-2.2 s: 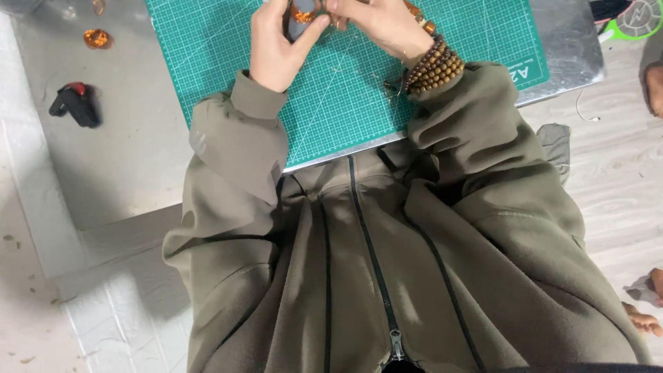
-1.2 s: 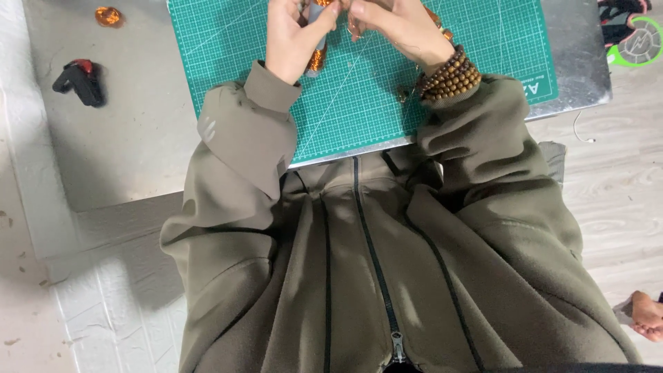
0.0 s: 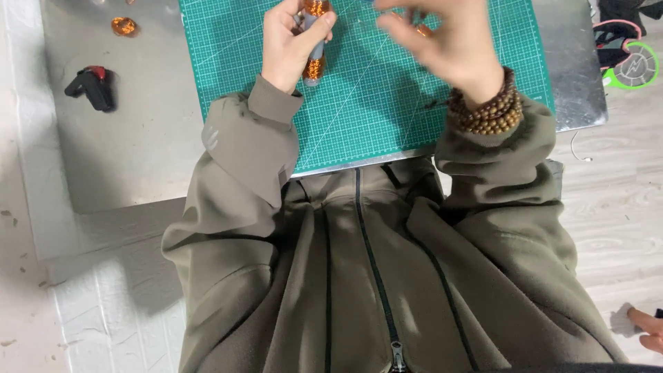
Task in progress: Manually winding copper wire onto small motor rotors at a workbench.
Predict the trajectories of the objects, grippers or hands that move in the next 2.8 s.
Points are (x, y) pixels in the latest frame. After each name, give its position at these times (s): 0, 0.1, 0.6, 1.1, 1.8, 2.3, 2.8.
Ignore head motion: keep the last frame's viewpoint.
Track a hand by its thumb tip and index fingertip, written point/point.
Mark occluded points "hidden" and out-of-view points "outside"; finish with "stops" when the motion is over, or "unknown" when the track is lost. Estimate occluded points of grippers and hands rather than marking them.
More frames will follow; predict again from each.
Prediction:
grey tube with copper wire coils: (315, 44) (316, 46) (315, 30) (328, 30) (323, 31) (325, 34) (323, 37)
left hand: (332, 15)/(334, 6) (332, 13)/(336, 7) (333, 13)/outside (322, 14)/outside (318, 9)/outside (318, 10)/outside (323, 10)/outside
right hand: (384, 18)/(380, 8) (354, 39)/(355, 15) (344, 22)/(342, 31) (357, 7)/(354, 18) (344, 16)/(342, 19) (349, 11)/(348, 20) (351, 9)/(346, 12)

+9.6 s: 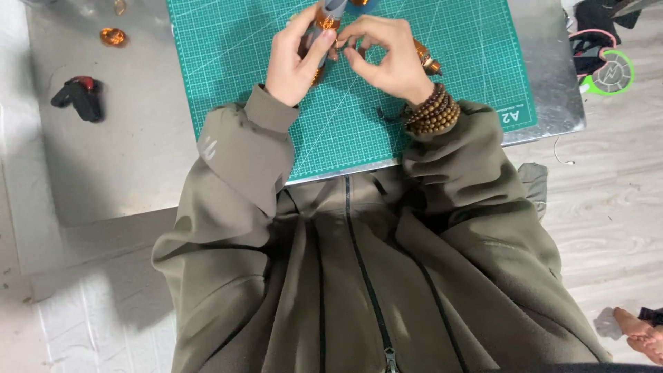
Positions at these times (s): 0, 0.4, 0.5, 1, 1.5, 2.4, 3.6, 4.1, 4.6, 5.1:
grey tube with copper wire coils: (324, 37) (320, 37) (319, 38) (313, 32) (316, 31) hidden (295, 14) (306, 33) (299, 35) (304, 41)
left hand: (331, 33)/outside (327, 27)/outside (328, 30)/outside (321, 27)/outside (325, 26)/(331, 8) outside (300, 11)/outside (299, 12)/outside (299, 16)/outside (315, 19)/(322, 3)
right hand: (344, 46)/(337, 44) (335, 63)/(333, 55) (335, 55)/(343, 55) (359, 55)/(359, 59) (368, 44)/(346, 41) (429, 67)/(415, 92) (316, 10)/(319, 19) (321, 12)/(327, 18) (329, 3)/(329, 11) (324, 5)/outside

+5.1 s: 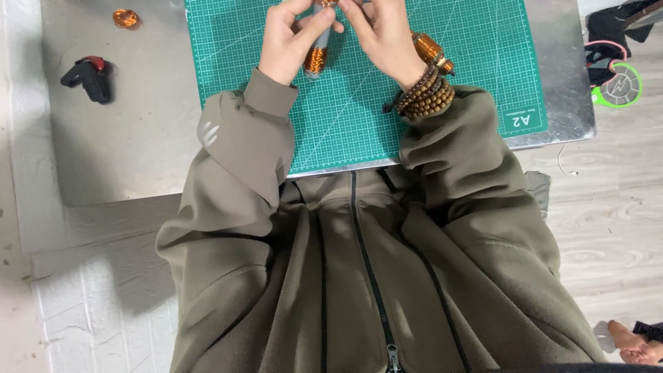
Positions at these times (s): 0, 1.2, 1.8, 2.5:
left hand: (332, 13)/outside (330, 9)/outside (333, 14)/outside (318, 4)/outside
right hand: (342, 0)/outside (337, 3)/(340, 11) (336, 2)/(338, 9) (340, 0)/(335, 1)

